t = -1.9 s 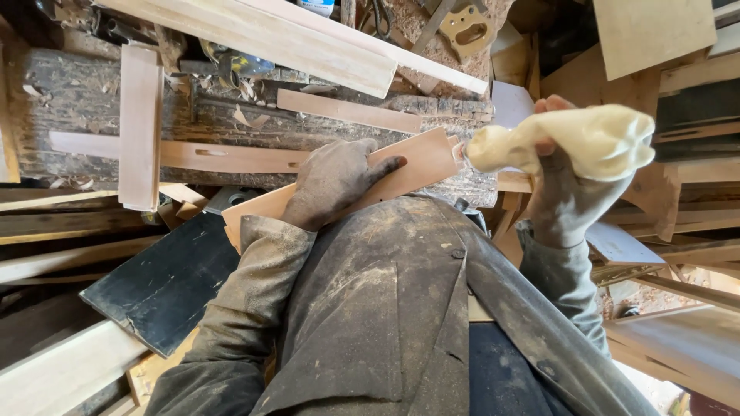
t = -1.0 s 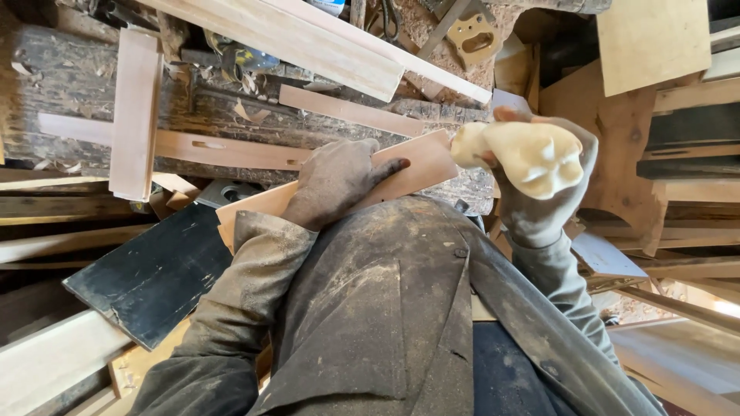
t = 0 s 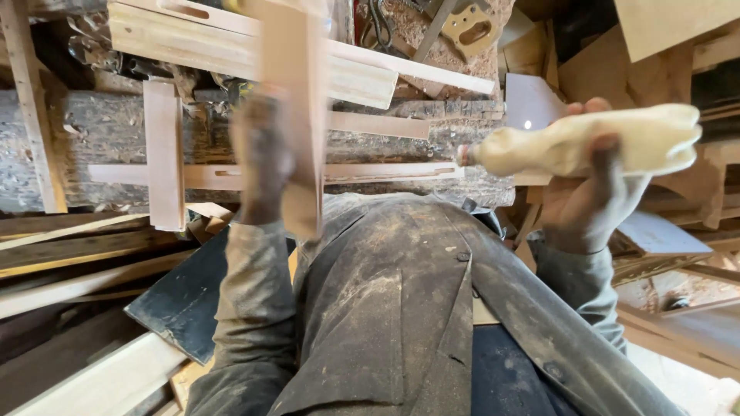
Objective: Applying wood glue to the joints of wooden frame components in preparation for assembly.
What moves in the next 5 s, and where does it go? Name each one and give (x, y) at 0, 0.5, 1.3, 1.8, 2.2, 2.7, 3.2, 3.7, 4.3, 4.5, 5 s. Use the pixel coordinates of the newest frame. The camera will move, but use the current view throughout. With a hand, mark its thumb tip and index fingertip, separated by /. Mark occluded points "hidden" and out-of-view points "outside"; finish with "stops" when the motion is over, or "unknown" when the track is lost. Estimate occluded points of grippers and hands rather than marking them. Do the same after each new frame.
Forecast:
plastic glue bottle: (584, 143) (570, 143) (568, 112) (568, 114) (561, 116) (521, 112) (482, 92) (523, 103) (515, 102) (510, 111) (494, 139)
short wooden rail with tenons: (291, 110) (272, 111) (291, 121) (291, 117) (290, 117) (292, 117) (282, 119) stops
left hand: (271, 103)/(269, 90) (218, 105)/(234, 84) (253, 114)/(261, 90) (254, 112)/(261, 90) (254, 112)/(258, 91) (259, 115)/(267, 90) (253, 117)/(266, 92) (258, 111)/(275, 87) (262, 112)/(273, 90) (259, 113)/(266, 92) (257, 114)/(268, 95)
right hand: (600, 137)/(628, 104) (599, 137)/(597, 110) (574, 104)/(616, 64) (570, 107)/(612, 66) (554, 112)/(603, 73) (489, 117)/(540, 66) (439, 97)/(497, 50) (482, 99)/(522, 53) (485, 103)/(527, 54) (472, 114)/(528, 65) (452, 140)/(500, 91)

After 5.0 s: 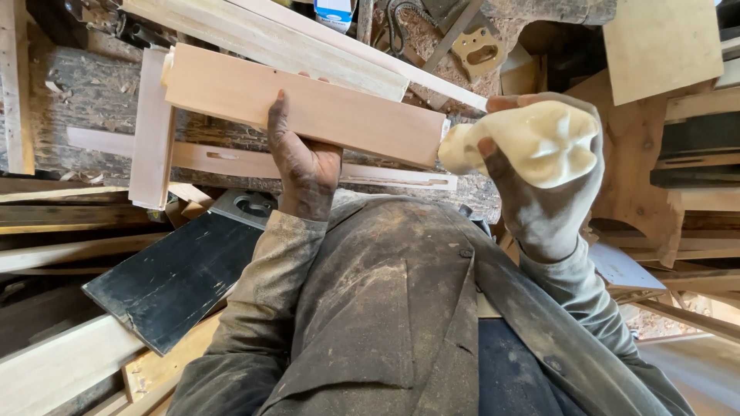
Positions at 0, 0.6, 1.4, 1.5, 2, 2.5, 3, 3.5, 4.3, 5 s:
plastic glue bottle: (526, 143) (546, 151) (611, 159) (614, 159) (626, 162) (616, 154) (569, 128) (558, 130) (588, 108) (650, 134)
short wooden rail with tenons: (305, 106) (297, 121) (299, 115) (297, 123) (301, 108) (299, 101) (288, 105) (291, 105) (303, 103) (329, 102)
left hand: (280, 94)/(290, 79) (246, 100)/(264, 90) (234, 105)/(273, 88) (229, 111)/(273, 89) (276, 93)/(273, 73) (311, 107)/(301, 72) (316, 113)/(278, 68) (321, 118)/(287, 70) (325, 115)/(293, 70) (303, 108)/(290, 70)
right hand: (486, 139)/(536, 100) (524, 149)/(561, 108) (622, 156)/(648, 123) (627, 157)/(654, 123) (648, 161)/(679, 123) (595, 148)/(667, 108) (537, 123)/(586, 84) (523, 129)/(561, 83) (565, 102)/(621, 65) (661, 136)/(689, 93)

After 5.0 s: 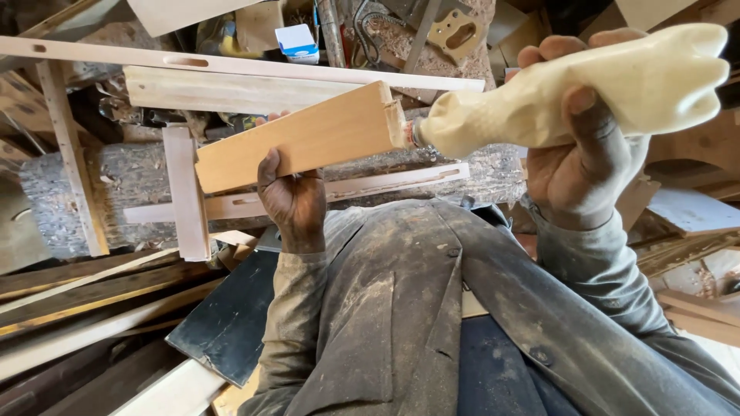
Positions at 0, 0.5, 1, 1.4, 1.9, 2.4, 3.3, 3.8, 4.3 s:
plastic glue bottle: (575, 96) (601, 69) (598, 81) (569, 126) (538, 111) (551, 125) (489, 165) (480, 165) (488, 160)
short wooden rail with tenons: (298, 139) (302, 140) (254, 109) (310, 215) (319, 221) (317, 223) (317, 230) stops
left hand: (273, 152)/(260, 121) (276, 147)/(266, 115) (258, 136)/(243, 153) (348, 175)/(325, 210) (368, 183)/(335, 218) (372, 187)/(325, 218) (379, 192)/(343, 217) (379, 195)/(349, 210) (386, 195)/(332, 224)
right hand: (579, 97)/(605, 42) (614, 65)/(636, 9) (681, 82)/(654, 29) (561, 128)/(605, 67) (517, 109)/(555, 57) (528, 123)/(566, 67) (461, 180)/(484, 125) (445, 175)/(472, 125) (456, 173)/(485, 119)

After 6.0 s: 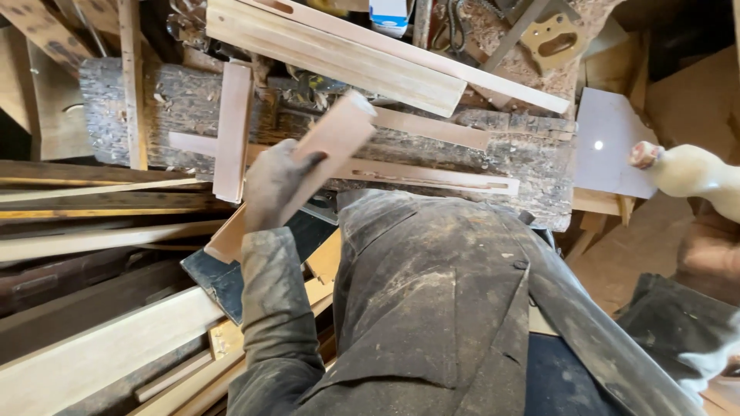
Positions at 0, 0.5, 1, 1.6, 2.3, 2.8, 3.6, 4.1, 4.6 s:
plastic glue bottle: hidden hidden (652, 170) (664, 204) (706, 225) (738, 241) (728, 183) (735, 187) (702, 189)
short wooden rail with tenons: (295, 173) (210, 172) (225, 135) (233, 130) stops
short wooden rail with tenons: hidden hidden hidden hidden outside outside (474, 186) (410, 208) (397, 216)
left hand: (324, 147)/(310, 161) (234, 168)/(187, 167) (228, 109)/(209, 125) (218, 102)/(216, 105) outside outside (483, 214)/(464, 178) (492, 236)/(458, 186) (483, 244)/(462, 177)

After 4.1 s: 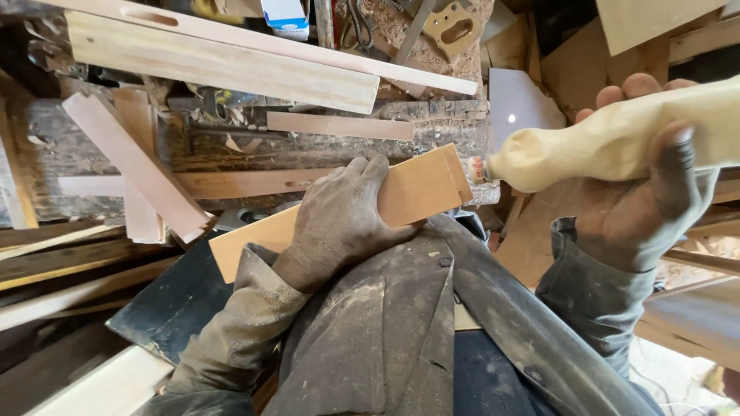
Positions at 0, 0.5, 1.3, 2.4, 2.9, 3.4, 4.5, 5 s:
plastic glue bottle: (619, 139) (593, 146) (582, 156) (617, 200) (586, 213) (584, 193) (586, 177) (620, 156)
short wooden rail with tenons: (341, 213) (330, 223) (326, 229) (332, 227) (327, 228) (328, 225) (331, 232) (343, 226)
left hand: (427, 224)/(386, 181) (420, 234)/(388, 172) (419, 237)/(384, 182) (427, 240)/(390, 181) (429, 234)/(394, 163) (428, 233)/(393, 178) (432, 243)/(395, 179) (429, 235)/(388, 190)
right hand: (673, 129)/(676, 90) (630, 136)/(640, 92) (613, 150)/(620, 107) (598, 204)/(574, 140) (598, 207)/(581, 141) (583, 183)/(512, 146) (568, 192)/(591, 127) (621, 145)/(664, 96)

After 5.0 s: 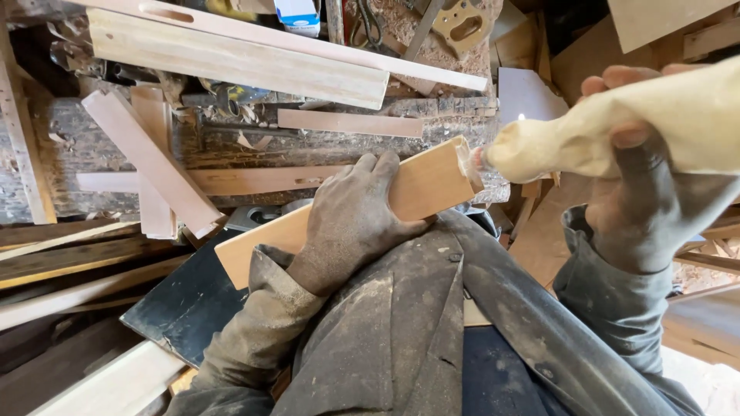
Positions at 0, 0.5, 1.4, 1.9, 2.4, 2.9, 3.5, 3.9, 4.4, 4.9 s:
plastic glue bottle: (630, 131) (645, 119) (608, 161) (577, 151) (596, 204) (661, 147) (693, 164) (681, 190) (670, 187) hidden
short wooden rail with tenons: (350, 213) (364, 203) (356, 205) (345, 210) (344, 212) (392, 197) (401, 193) (386, 187) (378, 177) (149, 50)
left hand: (436, 221)/(395, 177) (435, 218)/(404, 166) (440, 221)/(403, 170) (435, 220)/(401, 169) (441, 217)/(397, 170) (437, 229)/(405, 170) (428, 237)/(414, 161) (411, 226)/(396, 158) (402, 214)/(377, 143) (56, 55)/outside
right hand: (631, 118)/(675, 68) (655, 112)/(693, 62) (531, 165)/(604, 105) (501, 170)/(574, 95) (578, 222)/(588, 154) (732, 134)/(716, 95) (730, 167)/(737, 109) (699, 201)/(711, 132) (671, 204)/(683, 131) unknown

